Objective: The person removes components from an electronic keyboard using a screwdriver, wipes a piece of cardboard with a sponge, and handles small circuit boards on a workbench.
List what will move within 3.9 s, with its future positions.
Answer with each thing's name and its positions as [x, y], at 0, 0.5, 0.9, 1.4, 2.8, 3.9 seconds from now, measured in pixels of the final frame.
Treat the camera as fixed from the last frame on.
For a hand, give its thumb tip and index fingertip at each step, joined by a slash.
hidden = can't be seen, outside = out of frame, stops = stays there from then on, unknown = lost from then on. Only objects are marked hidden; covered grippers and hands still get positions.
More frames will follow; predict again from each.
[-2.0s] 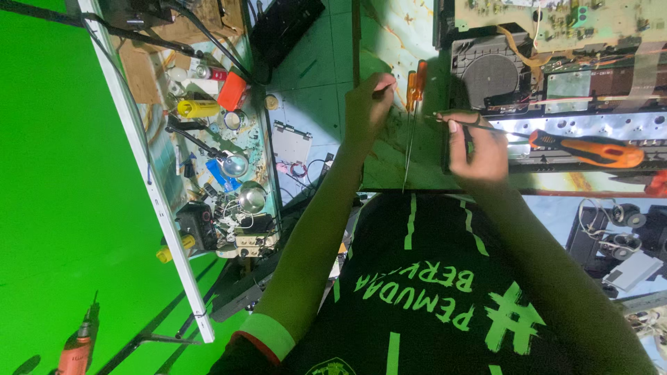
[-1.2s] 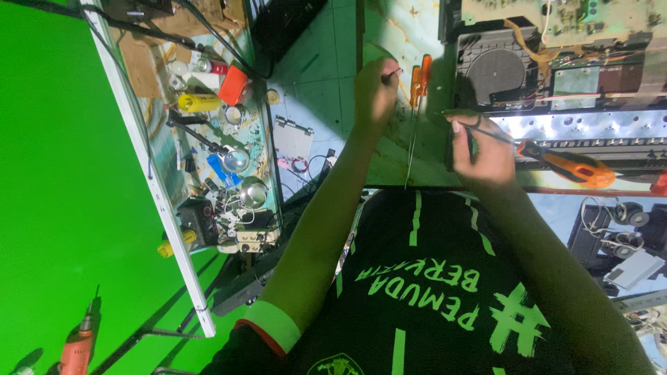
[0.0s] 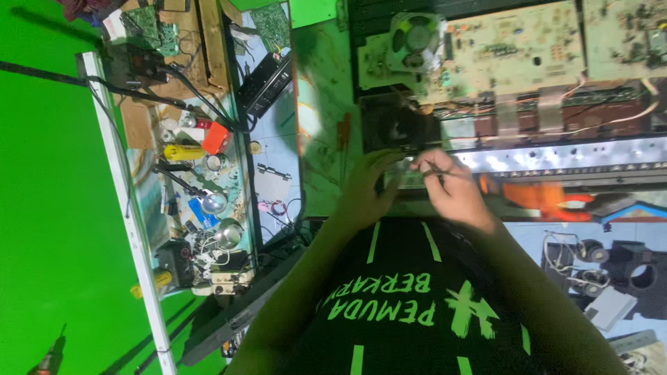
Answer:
orange and black screwdriver: [498, 187] [422, 118] [429, 116] [426, 121] [389, 161] [262, 202]
foil-backed cardboard square: [457, 131] [457, 131] [457, 131] [452, 131] [437, 171] [332, 198]
left hand: [397, 180]/[399, 154] [430, 145]/[430, 152] [436, 133]/[439, 144] [440, 138]/[442, 148] [410, 173]/[415, 175] [278, 209]/[291, 223]
right hand: [428, 172]/[423, 168] [470, 168]/[458, 160] [473, 134]/[479, 134] [466, 129]/[469, 121] [467, 170]/[467, 159] [348, 205]/[345, 200]

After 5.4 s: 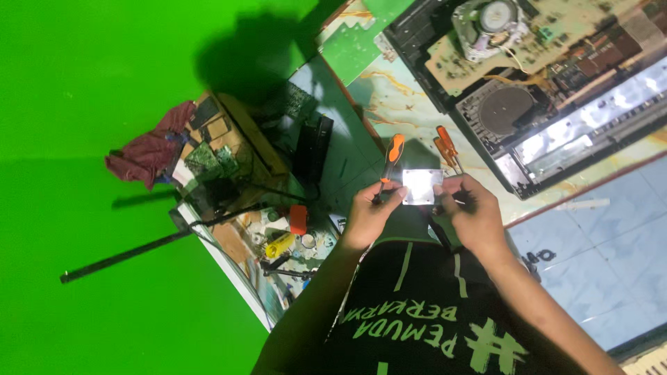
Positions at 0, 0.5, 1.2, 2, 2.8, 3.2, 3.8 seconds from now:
orange and black screwdriver: [388, 172] [379, 161] [370, 134] [387, 120] [390, 124] [387, 118] [394, 149]
foil-backed cardboard square: [422, 186] [412, 172] [387, 152] [396, 140] [395, 143] [395, 146] [391, 143]
left hand: [402, 194]/[402, 190] [395, 178]/[394, 176] [371, 150]/[371, 149] [383, 136]/[381, 134] [381, 138]/[381, 136] [371, 119]/[380, 132] [385, 136]/[377, 147]
right hand: [437, 193]/[440, 189] [442, 192]/[453, 151] [401, 167]/[404, 161] [421, 167]/[431, 163] [397, 152]/[397, 151] [413, 161]/[407, 143] [401, 161]/[404, 145]

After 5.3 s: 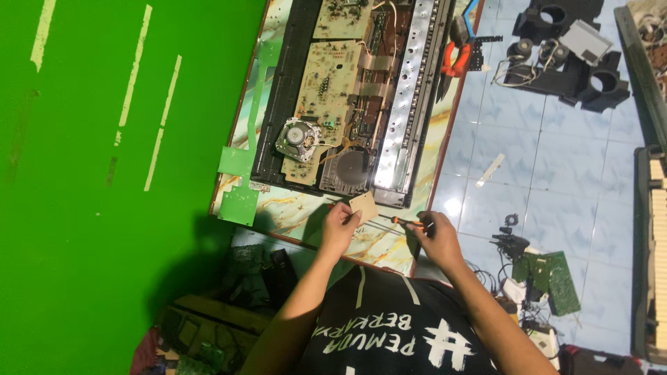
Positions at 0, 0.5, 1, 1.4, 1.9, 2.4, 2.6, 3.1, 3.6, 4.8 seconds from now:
foil-backed cardboard square: [363, 207] [376, 218] [402, 213] [462, 175] [573, 121] [566, 34] outside outside outside outside
left hand: [360, 213]/[353, 216] [367, 212]/[368, 207] [396, 211]/[396, 205] [455, 167]/[449, 164] [542, 102]/[565, 95] [539, 9]/[559, 10] outside outside outside outside
right hand: [407, 223]/[419, 213] [434, 216]/[438, 217] [491, 228]/[481, 233] [552, 186]/[538, 195] outside/[662, 110] [636, 26]/[622, 38] outside outside outside outside

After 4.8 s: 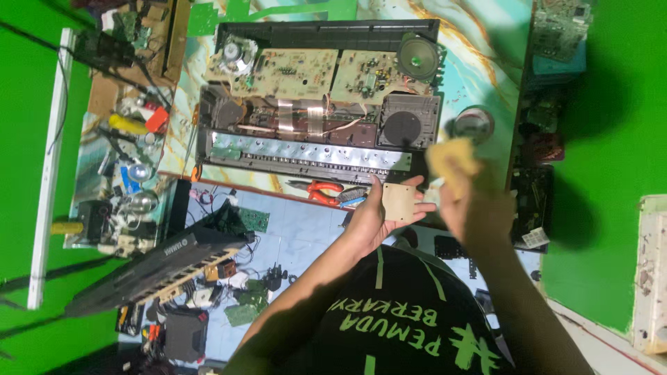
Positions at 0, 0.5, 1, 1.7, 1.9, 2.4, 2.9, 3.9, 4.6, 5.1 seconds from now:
foil-backed cardboard square: [398, 202] [390, 198] [388, 199] [380, 188] [377, 189] [375, 194] [379, 191] [262, 188] [250, 185] [244, 186]
yellow sponge: [453, 162] [404, 187] [392, 191] [403, 167] [392, 176] [385, 178] [416, 183] [268, 177] [247, 180] [252, 173]
left hand: [374, 176]/[419, 182] [366, 174]/[409, 176] [367, 171]/[412, 172] [354, 168]/[391, 158] [354, 168]/[393, 158] [349, 174]/[390, 164] [348, 175]/[377, 154] [239, 162]/[284, 155] [219, 167]/[262, 161] [218, 166]/[262, 161]
right hand: [427, 195]/[432, 166] [414, 208]/[409, 182] [404, 214]/[395, 186] [395, 205]/[389, 177] [392, 208]/[387, 177] [385, 211]/[377, 182] [436, 178]/[420, 163] [268, 202]/[261, 176] [237, 203]/[245, 175] [243, 197]/[237, 172]

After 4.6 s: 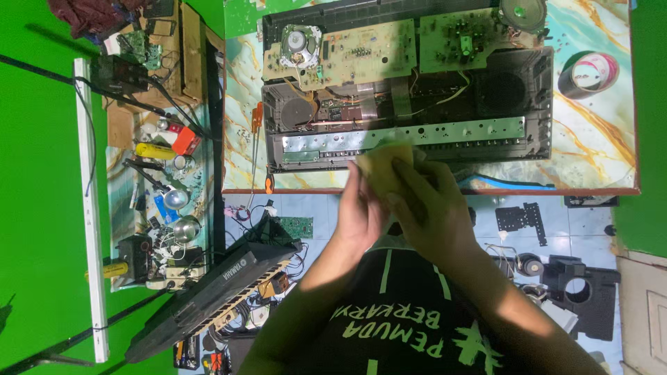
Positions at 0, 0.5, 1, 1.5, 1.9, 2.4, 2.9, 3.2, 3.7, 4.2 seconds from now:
foil-backed cardboard square: [384, 177] [380, 179] [375, 172] [370, 164] [366, 168] [390, 187] [438, 174] [522, 151] [550, 140] [544, 146]
yellow sponge: [387, 171] [395, 161] [391, 156] [365, 176] [357, 182] [405, 155] [480, 161] [549, 146] [591, 143] hidden
left hand: [346, 162]/[387, 148] [350, 161]/[392, 146] [349, 154]/[387, 137] [336, 161]/[379, 144] [331, 162]/[377, 147] [368, 182]/[397, 172] [442, 154]/[459, 151] [503, 127]/[537, 138] [564, 148]/[556, 132] [542, 144]/[543, 156]
right hand: [393, 198]/[399, 163] [401, 190]/[401, 160] [391, 181]/[396, 152] [372, 198]/[371, 168] [362, 199]/[361, 168] [400, 186]/[405, 159] [509, 151]/[491, 145] [567, 167]/[565, 142] [602, 151]/[626, 124] [573, 138]/[559, 136]

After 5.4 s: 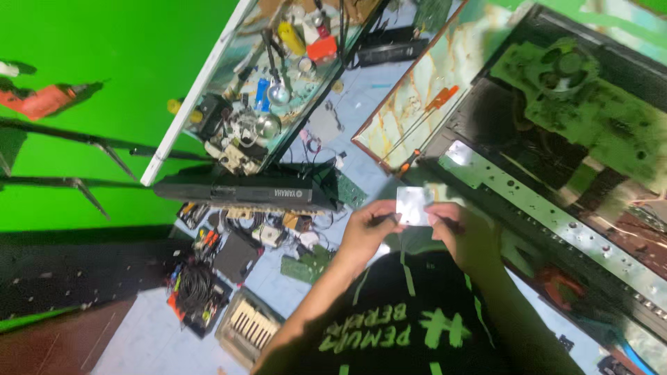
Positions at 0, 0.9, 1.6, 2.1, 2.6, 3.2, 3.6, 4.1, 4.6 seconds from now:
foil-backed cardboard square: [415, 206] [401, 92] [413, 48] [443, 48] [418, 44] [456, 49] [458, 53] [443, 66] [459, 48]
left hand: [395, 221]/[403, 207] [386, 102]/[388, 94] [402, 42]/[402, 43] [429, 39]/[430, 39] [418, 31]/[441, 27] [455, 40]/[457, 37] [461, 46]/[468, 40] [449, 67]/[450, 75] [464, 38]/[468, 44]
right hand: [433, 219]/[430, 210] [417, 115]/[421, 93] [408, 63]/[431, 49] [434, 59]/[452, 62] [417, 57]/[424, 57] [441, 54]/[459, 69] [422, 68]/[431, 78] [426, 73]/[437, 78] [443, 52]/[447, 58]

